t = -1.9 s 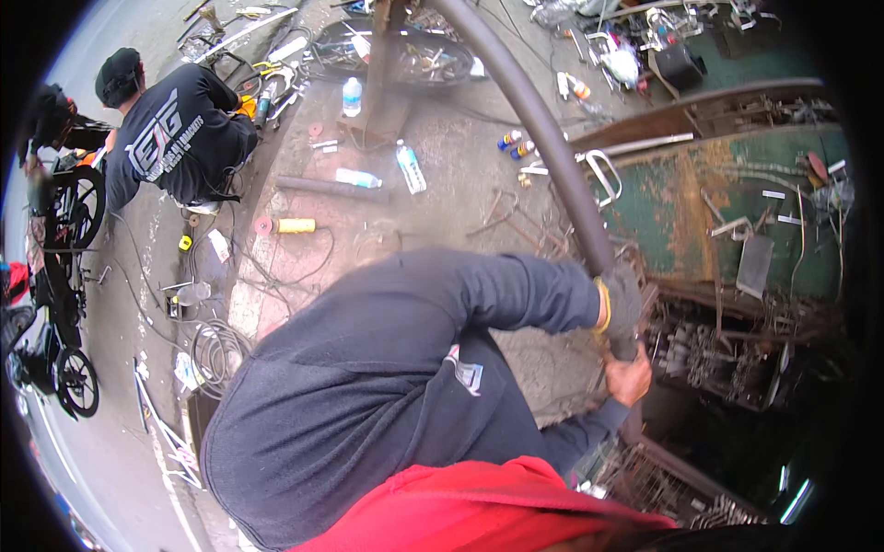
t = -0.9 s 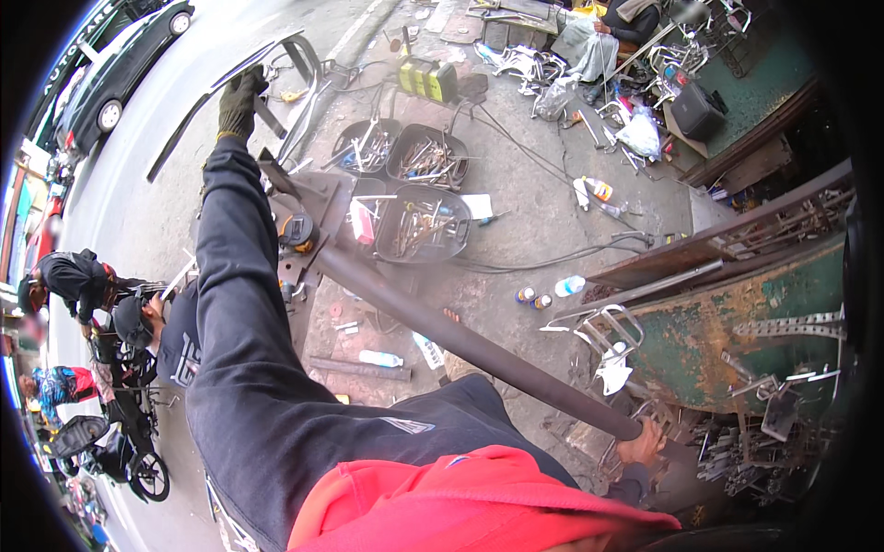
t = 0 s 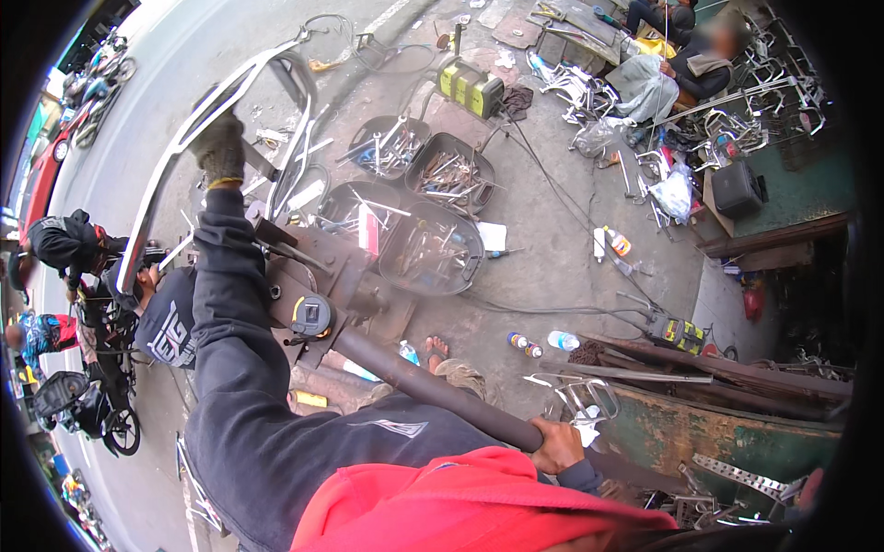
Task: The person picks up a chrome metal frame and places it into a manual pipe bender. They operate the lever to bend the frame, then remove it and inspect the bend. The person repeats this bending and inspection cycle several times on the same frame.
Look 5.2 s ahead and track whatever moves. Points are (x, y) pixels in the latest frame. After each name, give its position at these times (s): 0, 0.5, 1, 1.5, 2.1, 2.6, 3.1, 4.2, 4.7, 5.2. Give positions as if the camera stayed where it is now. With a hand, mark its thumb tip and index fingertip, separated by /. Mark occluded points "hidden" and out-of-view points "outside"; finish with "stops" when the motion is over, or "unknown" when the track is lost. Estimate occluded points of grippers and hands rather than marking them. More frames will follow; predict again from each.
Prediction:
chrome tubular rack frame: (235, 138) (277, 170) (209, 72) (373, 135) (207, 437) (318, 461) (342, 462) (350, 453) (349, 454) (304, 519)
left hand: (228, 107)/(224, 90) (230, 99)/(229, 83) outside outside (214, 454)/(192, 428) (333, 463)/(302, 456) (356, 465)/(330, 457) (359, 459)/(340, 449) (355, 460)/(339, 451) (294, 511)/(281, 505)
right hand: (524, 451)/(530, 426) (539, 454)/(545, 434) (533, 445)/(536, 423) (519, 363)/(580, 281) (267, 411)/(265, 392) (280, 416)/(290, 405) (298, 411)/(307, 398) (302, 397)/(311, 389) (302, 398)/(310, 388) (347, 507)/(323, 485)

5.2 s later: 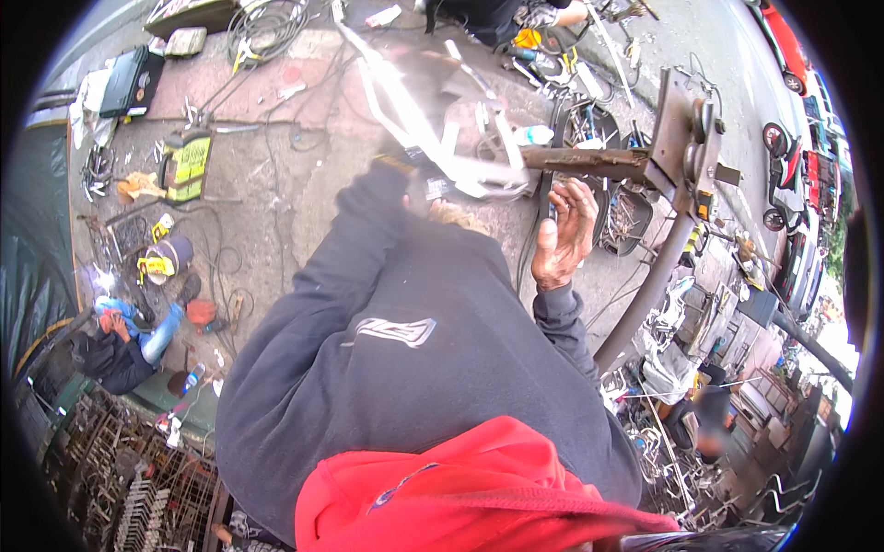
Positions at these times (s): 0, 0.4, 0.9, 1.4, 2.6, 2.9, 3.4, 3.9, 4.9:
chrome tubular rack frame: (428, 117) (426, 118) (370, 54) (298, 14) outside outside hidden hidden hidden
left hand: (456, 106)/(464, 86) (416, 109)/(422, 81) (274, 62)/(309, 62) (228, 18)/(247, 25) outside unknown
right hand: (539, 210)/(569, 178) (519, 110)/(483, 112) (445, 15)/(431, 26) outside outside unknown

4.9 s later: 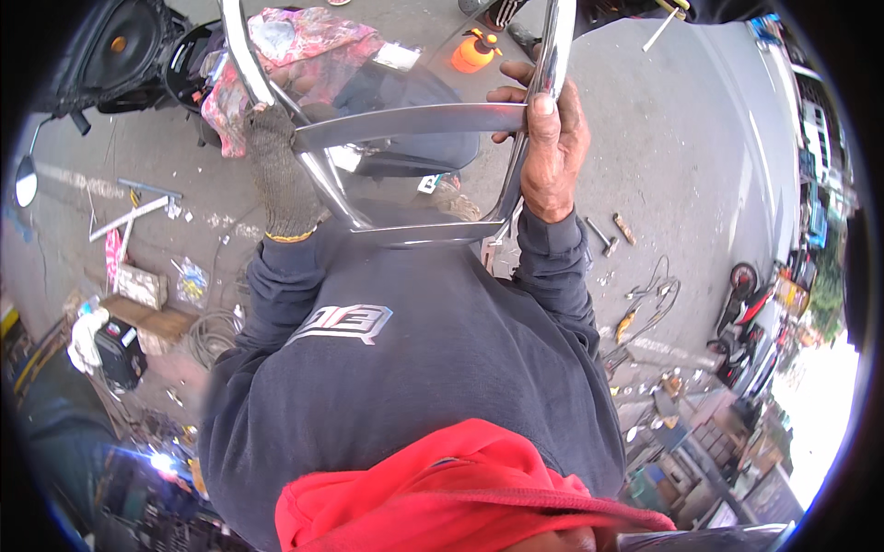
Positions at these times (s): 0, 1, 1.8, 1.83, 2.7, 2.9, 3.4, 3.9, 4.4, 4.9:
chrome tubular rack frame: (407, 127) (454, 136) (440, 135) (439, 135) (432, 132) (430, 132) (433, 133) (433, 135) (450, 155) (468, 152)
left hand: (263, 117)/(286, 91) (397, 188)/(384, 176) (383, 194)/(389, 179) (382, 194)/(388, 179) (371, 193)/(381, 174) (369, 192)/(378, 173) (377, 188)/(387, 177) (380, 187)/(380, 180) (385, 220)/(387, 205) (408, 214)/(398, 199)
right hand: (542, 98)/(533, 59) (476, 57)/(459, 72) (462, 67)/(441, 76) (461, 66)/(441, 76) (443, 57)/(430, 72) (444, 59)/(431, 76) (445, 60)/(432, 79) (445, 62)/(432, 82) (462, 74)/(447, 96) (473, 82)/(464, 101)

